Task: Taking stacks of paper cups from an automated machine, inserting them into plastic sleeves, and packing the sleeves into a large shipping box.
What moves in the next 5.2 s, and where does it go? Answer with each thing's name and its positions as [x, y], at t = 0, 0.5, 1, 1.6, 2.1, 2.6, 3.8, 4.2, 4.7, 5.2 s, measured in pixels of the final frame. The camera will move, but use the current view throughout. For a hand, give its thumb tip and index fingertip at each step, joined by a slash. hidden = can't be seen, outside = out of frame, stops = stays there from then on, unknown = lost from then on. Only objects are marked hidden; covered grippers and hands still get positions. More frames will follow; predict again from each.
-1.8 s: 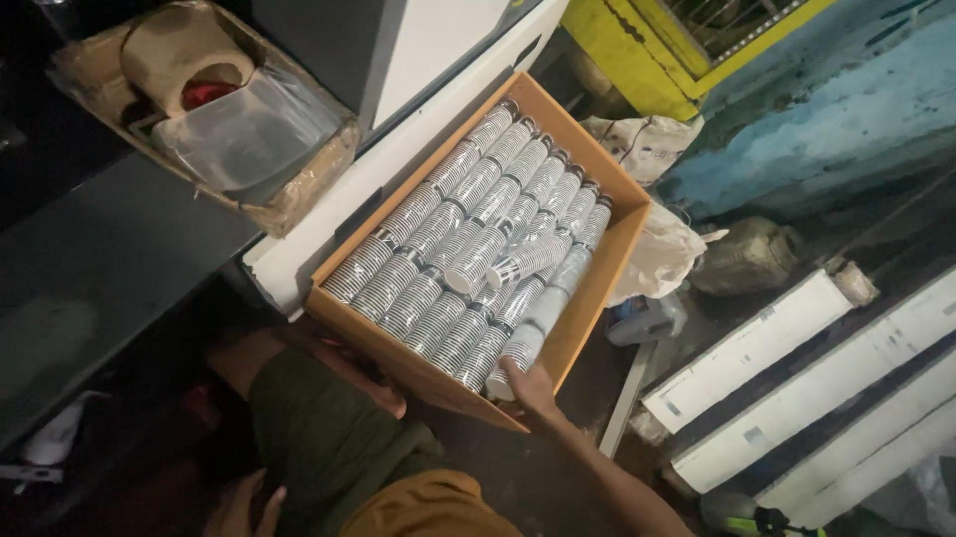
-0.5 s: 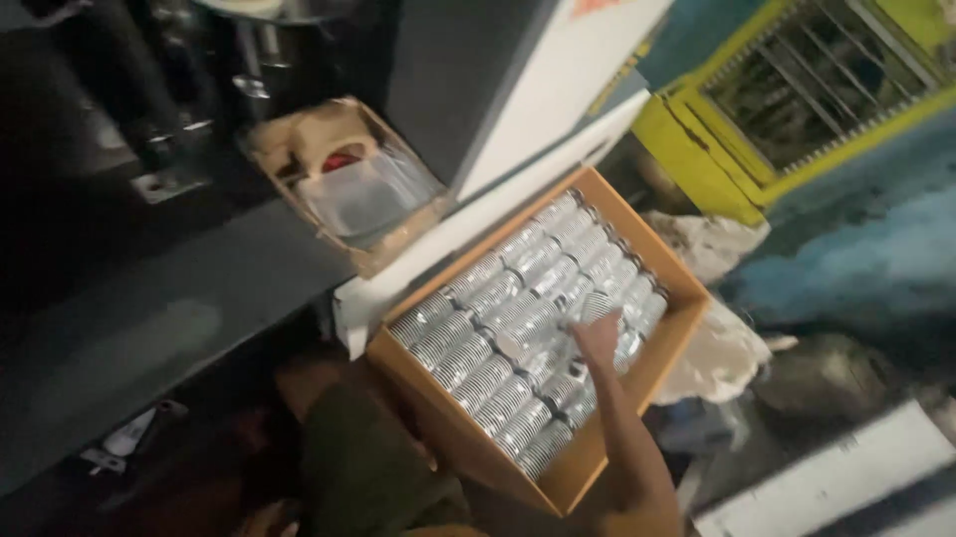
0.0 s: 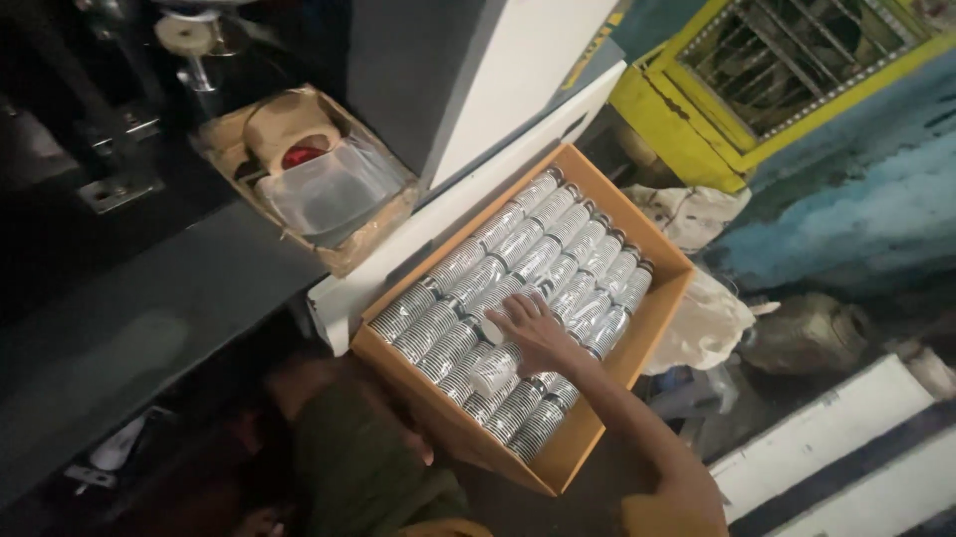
sleeved stack of paper cups: [499, 362] [571, 432] [556, 434] hidden hidden hidden hidden hidden hidden hidden
sleeved stack of paper cups: [511, 309] [542, 424] [530, 425] hidden hidden hidden hidden hidden hidden hidden
stack of paper cups: hidden hidden hidden outside outside hidden outside outside outside [38, 396]
right hand: [522, 377]/[487, 310] [558, 377]/[611, 355] [539, 390]/[569, 374] [351, 416]/[345, 375] outside unknown

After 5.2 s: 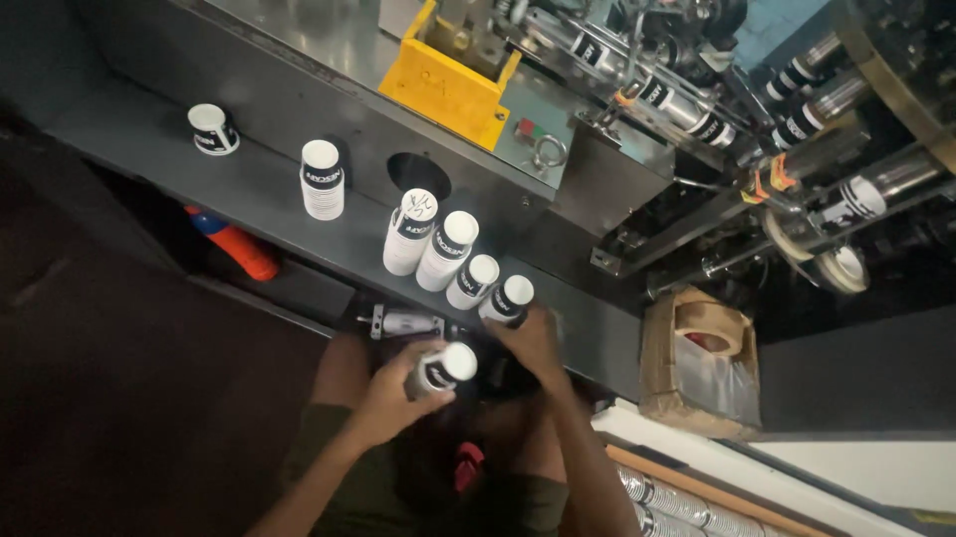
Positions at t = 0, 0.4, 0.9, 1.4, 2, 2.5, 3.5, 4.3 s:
stack of paper cups: [506, 301] [476, 284] [468, 275] stops
short stack of paper cups: [441, 370] [279, 157] hidden hidden hidden hidden hidden hidden
stack of paper cups: [321, 180] [319, 200] [333, 255] [542, 309] [497, 297] stops
short stack of paper cups: hidden hidden hidden [443, 366] [473, 374] [453, 379] [337, 205] [337, 205]
left hand: [449, 396]/[442, 344] [313, 190]/[260, 147] [354, 299]/[312, 253] [451, 395]/[439, 338] [452, 404]/[454, 345] [454, 404]/[448, 349] [338, 234]/[294, 196] [455, 410]/[458, 389]
right hand: [489, 323]/[501, 306] [459, 308]/[473, 286] [475, 368]/[491, 338] [496, 345]/[506, 320] [468, 387]/[485, 349] [484, 315]/[500, 289] [555, 324]/[584, 289] [692, 371]/[697, 366]

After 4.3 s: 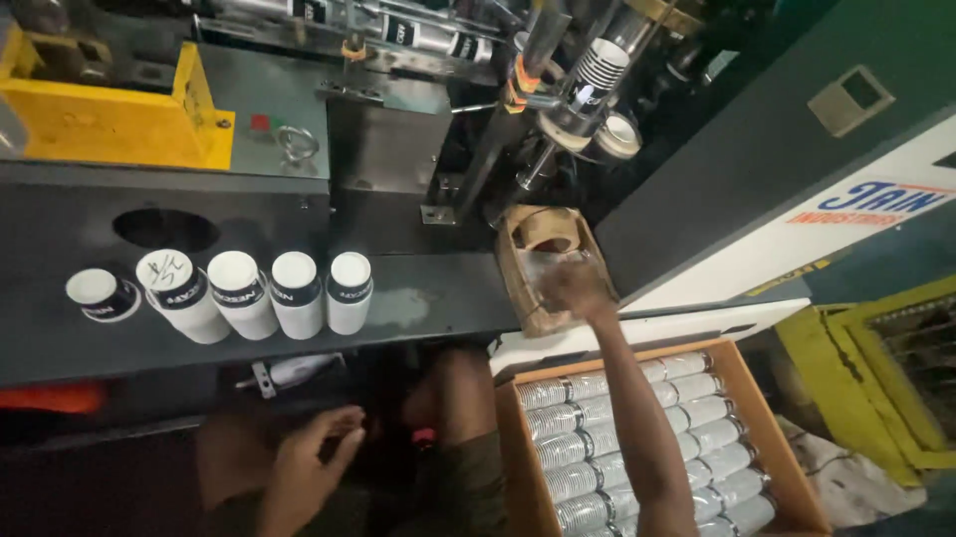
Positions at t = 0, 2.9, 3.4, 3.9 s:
clear plastic sleeve: [559, 283] [650, 464] [486, 451] [392, 444]
right hand: [553, 273]/[555, 266] [672, 529]/[662, 482] unknown

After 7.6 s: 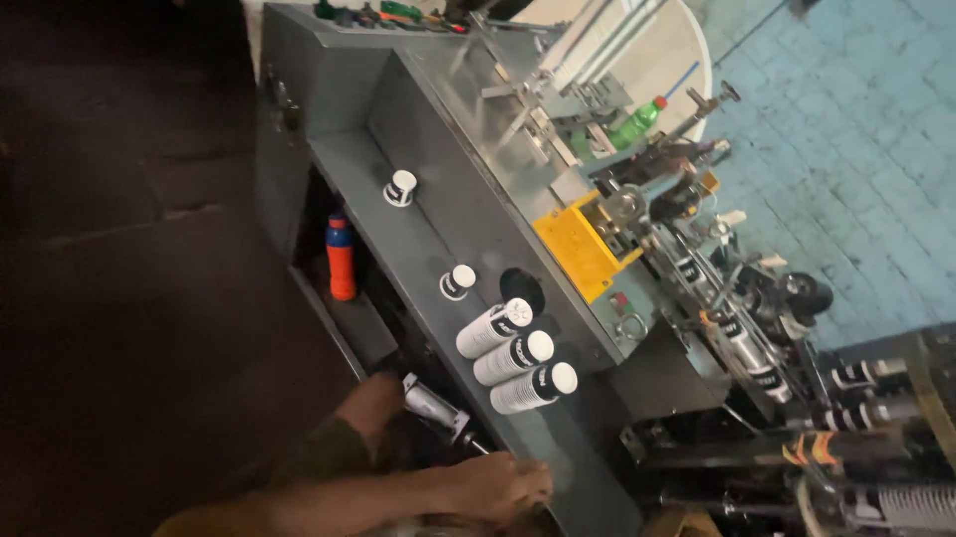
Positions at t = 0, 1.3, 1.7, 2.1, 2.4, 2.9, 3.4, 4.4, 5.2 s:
stack of paper cups: hidden outside outside outside outside [593, 419] stops
clear plastic sleeve: hidden [396, 452] [375, 440] [369, 433] [348, 432] [428, 408] [455, 442] [479, 528] [468, 515]
left hand: [538, 503]/[544, 493] [437, 382]/[439, 383] [416, 378]/[419, 379] [401, 377]/[405, 379] [394, 358]/[397, 358] [426, 367]/[430, 371] [457, 392]/[463, 396] [454, 484]/[457, 489] [486, 487]/[486, 485]
right hand: [390, 535]/[392, 536] [369, 511]/[355, 521] [360, 516]/[356, 511] outside/[308, 525] [340, 535]/[342, 499] [551, 425]/[582, 415] [441, 480]/[464, 453] outside/[471, 528] [499, 527]/[492, 523]

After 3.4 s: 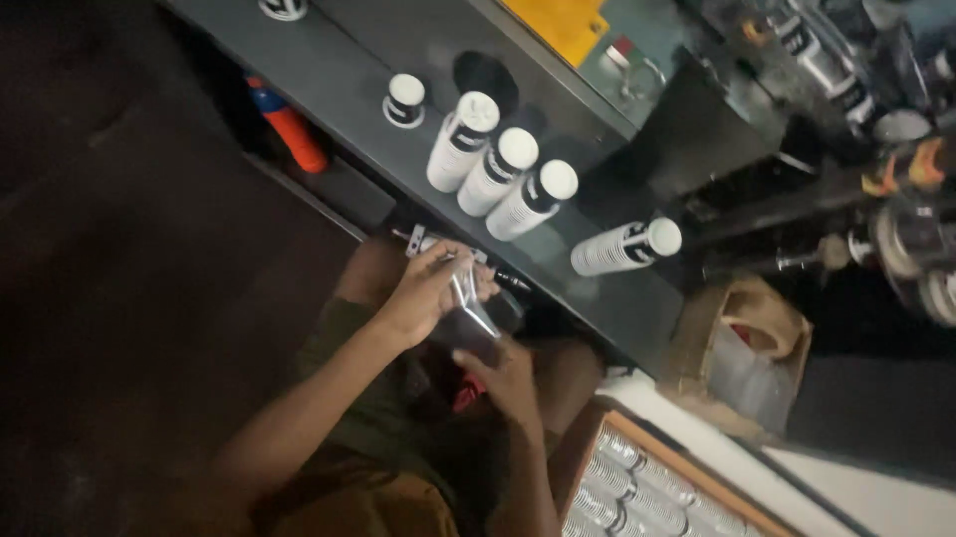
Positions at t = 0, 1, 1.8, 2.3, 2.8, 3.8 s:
stack of paper cups: [624, 248] [624, 248] [624, 248] [624, 248] [621, 249] [553, 512]
clear plastic sleeve: [476, 310] [526, 382] [506, 377] [652, 262] [620, 248] [558, 516]
left hand: [458, 260]/[467, 262] [488, 349]/[495, 352] [517, 347]/[518, 344] [656, 221]/[653, 219] [583, 254]/[575, 249] [559, 468]/[571, 461]
right hand: [476, 348]/[494, 316] [522, 397]/[518, 384] [543, 378]/[536, 376] [710, 234]/[700, 222] [617, 270]/[618, 264] [550, 489]/[583, 460]

